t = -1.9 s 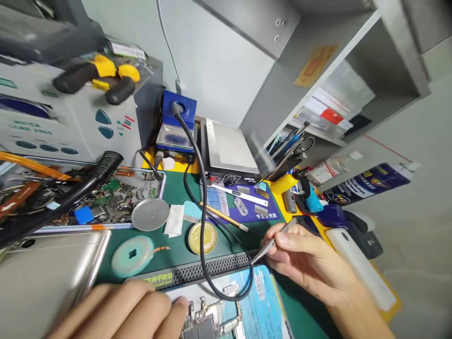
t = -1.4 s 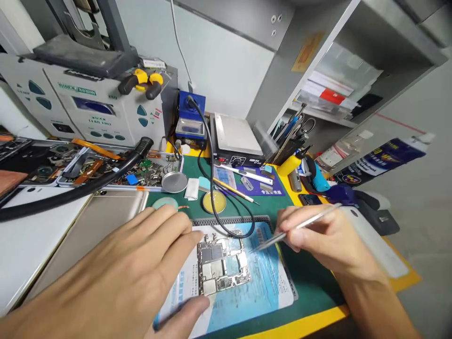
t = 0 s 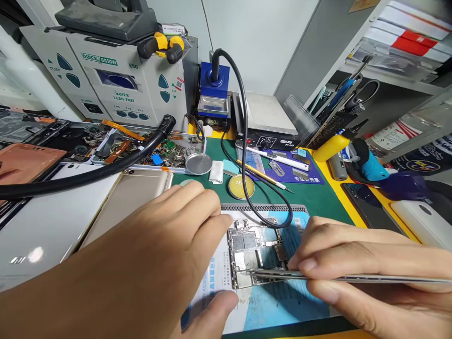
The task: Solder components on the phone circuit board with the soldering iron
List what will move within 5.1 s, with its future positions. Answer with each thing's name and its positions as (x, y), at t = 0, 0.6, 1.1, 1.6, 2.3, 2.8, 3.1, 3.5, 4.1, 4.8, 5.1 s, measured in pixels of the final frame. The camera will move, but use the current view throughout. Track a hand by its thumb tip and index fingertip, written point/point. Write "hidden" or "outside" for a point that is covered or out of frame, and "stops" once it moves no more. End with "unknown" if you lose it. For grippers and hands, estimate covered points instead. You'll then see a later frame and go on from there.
metal tweezers: (350, 278) (347, 268) (348, 270) (348, 266) (349, 265) (348, 267) (344, 264) (345, 265) (347, 266) (348, 267) (349, 269)
right hand: (303, 286)/(298, 284) (280, 276)/(285, 275) (281, 278)/(285, 275) (277, 275)/(283, 274) (279, 272)/(282, 269) (263, 273)/(264, 257) (207, 276)/(230, 229) (213, 281)/(234, 236) (279, 272)/(281, 266) (283, 274)/(282, 269) (279, 267)/(281, 267)

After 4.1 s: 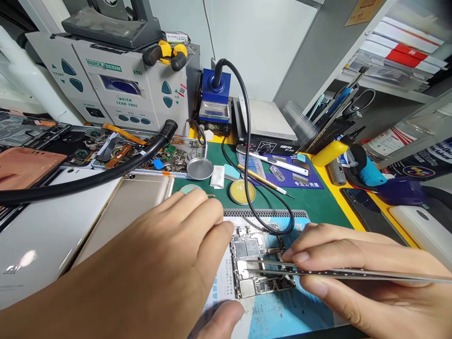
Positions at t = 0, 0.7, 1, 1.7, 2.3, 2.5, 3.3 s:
left hand: (225, 271)/(217, 267) (221, 265)/(216, 266) (223, 261)/(219, 266) (222, 265)/(220, 264) (226, 265)/(219, 265) (226, 264)/(220, 264) (221, 271)/(218, 263)
right hand: (282, 279)/(285, 274) (285, 282)/(285, 278) (282, 275)/(284, 275) (285, 282)/(287, 272) (286, 284)/(289, 277) (285, 281)/(286, 274) (291, 278)/(295, 274)

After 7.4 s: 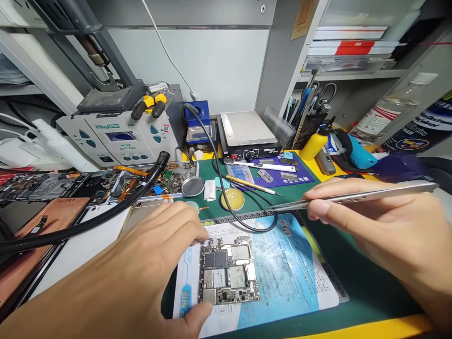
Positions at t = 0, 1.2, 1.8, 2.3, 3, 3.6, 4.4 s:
metal tweezers: (353, 198) (357, 187) (356, 184) (330, 211) (361, 197) (362, 200) (358, 202)
phone circuit board: (228, 270) (177, 256) (179, 263) (158, 264) (194, 270) (238, 260) (241, 262)
black soldering iron cord: (218, 172) (218, 172) (218, 172) (219, 180) (232, 157) (234, 165) (234, 165)
left hand: (181, 285)/(200, 242) (135, 268)/(146, 237) (140, 280)/(152, 241) (116, 281)/(129, 241) (152, 284)/(170, 241) (203, 280)/(214, 244) (210, 279)/(216, 248)
right hand: (309, 204)/(308, 207) (308, 190)/(311, 199) (305, 189)/(311, 205) (281, 220)/(284, 218) (308, 195)/(301, 203) (314, 200)/(304, 209) (311, 201)/(300, 209)

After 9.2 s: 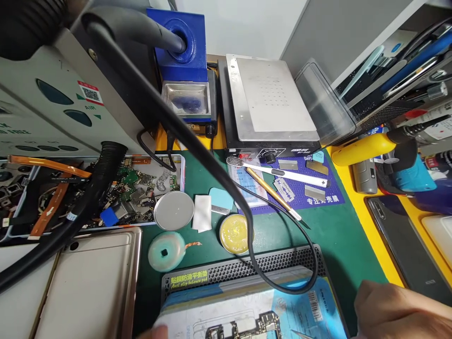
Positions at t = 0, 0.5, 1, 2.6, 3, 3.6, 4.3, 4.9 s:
metal tweezers: hidden hidden (421, 224) (302, 204) (302, 205) (304, 207) (333, 294) (284, 286)
small yellowish piece of wire: hidden hidden hidden hidden hidden hidden (258, 279) (253, 297)

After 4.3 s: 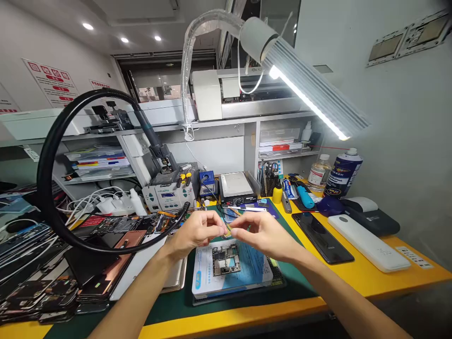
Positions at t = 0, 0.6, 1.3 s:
metal tweezers: (239, 216) (230, 219) (230, 217)
right hand: (226, 233)/(226, 225) (218, 232)/(218, 228) (219, 224)/(219, 223)

